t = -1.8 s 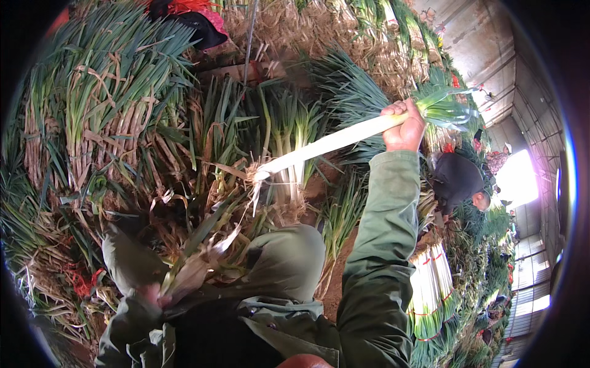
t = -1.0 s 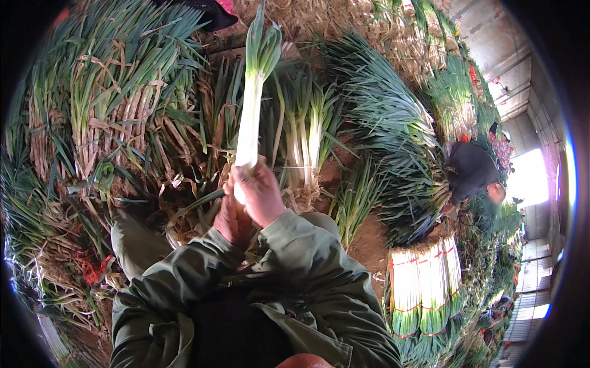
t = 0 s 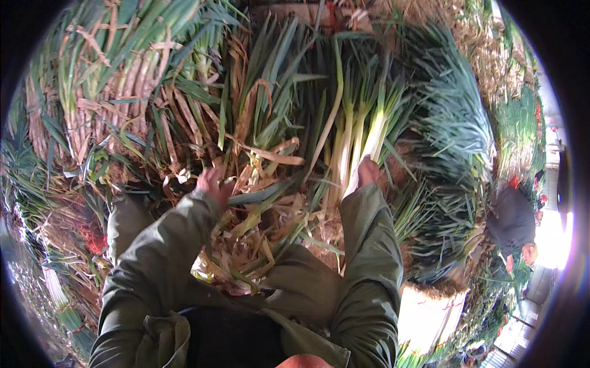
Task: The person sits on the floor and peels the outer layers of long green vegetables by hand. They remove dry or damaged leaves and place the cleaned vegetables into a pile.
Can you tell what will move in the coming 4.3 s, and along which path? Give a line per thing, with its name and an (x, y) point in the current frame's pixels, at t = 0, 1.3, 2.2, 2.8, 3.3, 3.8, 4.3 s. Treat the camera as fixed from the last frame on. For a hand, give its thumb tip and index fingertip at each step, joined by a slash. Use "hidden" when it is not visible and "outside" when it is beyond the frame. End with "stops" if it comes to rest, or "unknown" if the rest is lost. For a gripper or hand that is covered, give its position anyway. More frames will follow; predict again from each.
long green onion: (375, 138) (364, 155) stops
long green onion: hidden (140, 147) (147, 173) (142, 180) (158, 186) (177, 172) (187, 206)
left hand: (232, 182)/(223, 162) (155, 175)/(150, 163) (146, 178)/(155, 173) (138, 171)/(145, 157) (167, 194)/(172, 189) (226, 294)/(225, 291) (173, 193)/(168, 177)
right hand: (368, 153)/(362, 162) (188, 241)/(188, 185) (204, 273)/(211, 260) (211, 282)/(215, 266) (216, 277)/(219, 260) (236, 276)/(234, 267) (230, 297)/(238, 284)

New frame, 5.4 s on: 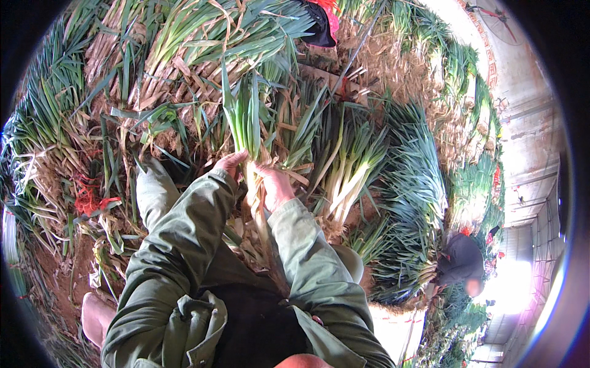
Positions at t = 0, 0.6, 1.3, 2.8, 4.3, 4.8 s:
long green onion: (252, 175) (258, 181) (245, 183) (155, 93) (168, 103) (228, 139)
left hand: (242, 153)/(247, 153) (246, 150)/(257, 150) (229, 131)/(237, 131) (85, 34)/(101, 25) (103, 44)/(114, 41) (203, 113)/(223, 113)
right hand: (257, 161)/(251, 165) (275, 171)/(267, 173) (277, 262)/(276, 261) (251, 253)/(260, 228) (272, 260)/(277, 251) (275, 235)/(279, 224)

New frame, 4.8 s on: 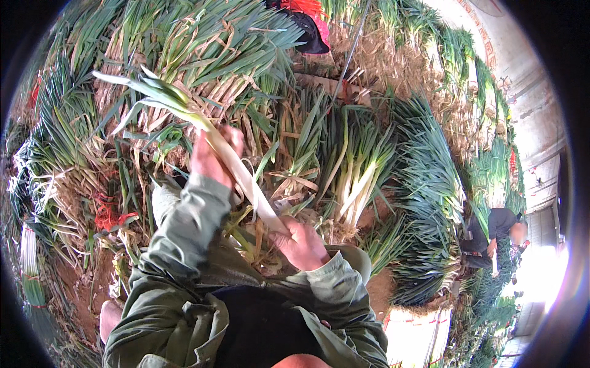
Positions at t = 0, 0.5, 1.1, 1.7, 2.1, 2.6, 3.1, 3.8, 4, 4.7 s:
long green onion: (221, 147) (239, 162) (232, 171) (244, 173) (235, 177) (240, 185) (227, 179) (260, 189) (319, 161) (364, 179)
left hand: (198, 127)/(217, 126) (243, 177)/(262, 177) (252, 185)/(256, 189) (269, 240)/(272, 240) (233, 185)/(249, 185) (242, 188)/(252, 188) (232, 181)/(238, 182) (256, 191)/(262, 191) (306, 176)/(319, 176) (271, 201)/(269, 204)
right hand: (272, 234)/(277, 223) (285, 226)/(269, 236) (280, 228)/(257, 241) (281, 246)/(268, 246) (267, 250)/(262, 255) (274, 235)/(266, 243) (447, 287)/(444, 283) (265, 270)/(270, 258) (287, 267)/(289, 249) (345, 195)/(343, 202)

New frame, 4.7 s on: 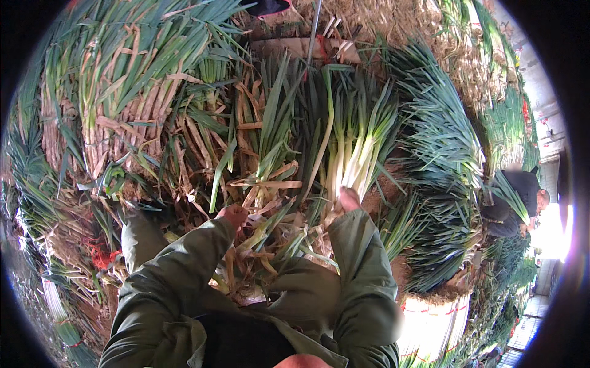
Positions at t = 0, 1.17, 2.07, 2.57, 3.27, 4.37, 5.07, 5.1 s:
long green onion: (261, 177) (261, 186) (102, 185) (79, 209) (213, 233) (226, 285) (264, 293) (266, 290)
left hand: (246, 211)/(245, 213) (257, 201)/(261, 201) (117, 177)/(124, 162) (75, 189)/(85, 164) (190, 207)/(208, 211) (202, 237)/(217, 219) (222, 248)/(248, 246) (222, 247)/(247, 244)
right hand: (339, 183)/(339, 190) (332, 187)/(333, 186) (225, 260)/(224, 230) (253, 271)/(256, 265) (266, 311)/(277, 303) (333, 357)/(337, 346) (265, 289)/(267, 273) (263, 289)/(266, 271)

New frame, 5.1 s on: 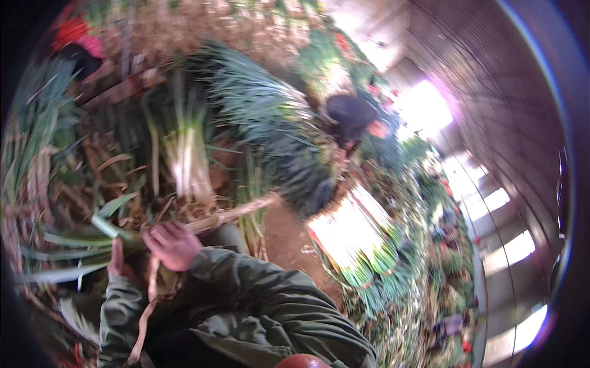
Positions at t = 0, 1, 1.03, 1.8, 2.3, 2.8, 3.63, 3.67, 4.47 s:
long green onion: (152, 239) (165, 241) (164, 242) (149, 231) (148, 247) (149, 247) (148, 252) (147, 252) (142, 256)
left hand: (117, 243)/(132, 233) (123, 236)/(135, 233) (123, 236)/(135, 233) (102, 240)/(104, 232) (120, 251)/(118, 236) (122, 249)/(123, 236) (124, 257)/(124, 237) (124, 257)/(124, 237) (120, 259)/(119, 241)
right hand: (157, 252)/(148, 232) (158, 267)/(150, 254) (158, 268)/(151, 255) (208, 186)/(204, 184) (145, 256)/(148, 243) (145, 256)/(153, 245) (146, 248)/(148, 241) (147, 248)/(149, 241) (153, 247)/(149, 250)

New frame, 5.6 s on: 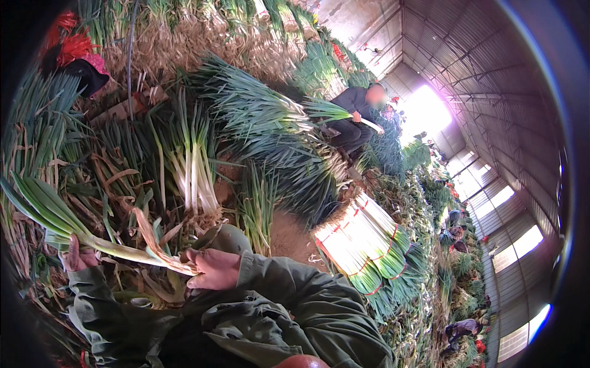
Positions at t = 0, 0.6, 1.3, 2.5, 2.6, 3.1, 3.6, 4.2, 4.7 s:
long green onion: (115, 249) (77, 248) (94, 221) (40, 241) (44, 242) (64, 233) (69, 251) (85, 253) (97, 252)
left hand: (70, 239)/(65, 228) (17, 254)/(18, 244) (26, 234)/(23, 220) unknown
right hand: (193, 284)/(190, 260) (263, 218)/(265, 216) (281, 193)/(283, 194) (193, 239)/(187, 233) (167, 282)/(158, 275) (176, 257)/(173, 242) (173, 258)/(167, 237) (173, 283)/(170, 276) (193, 285)/(192, 284)

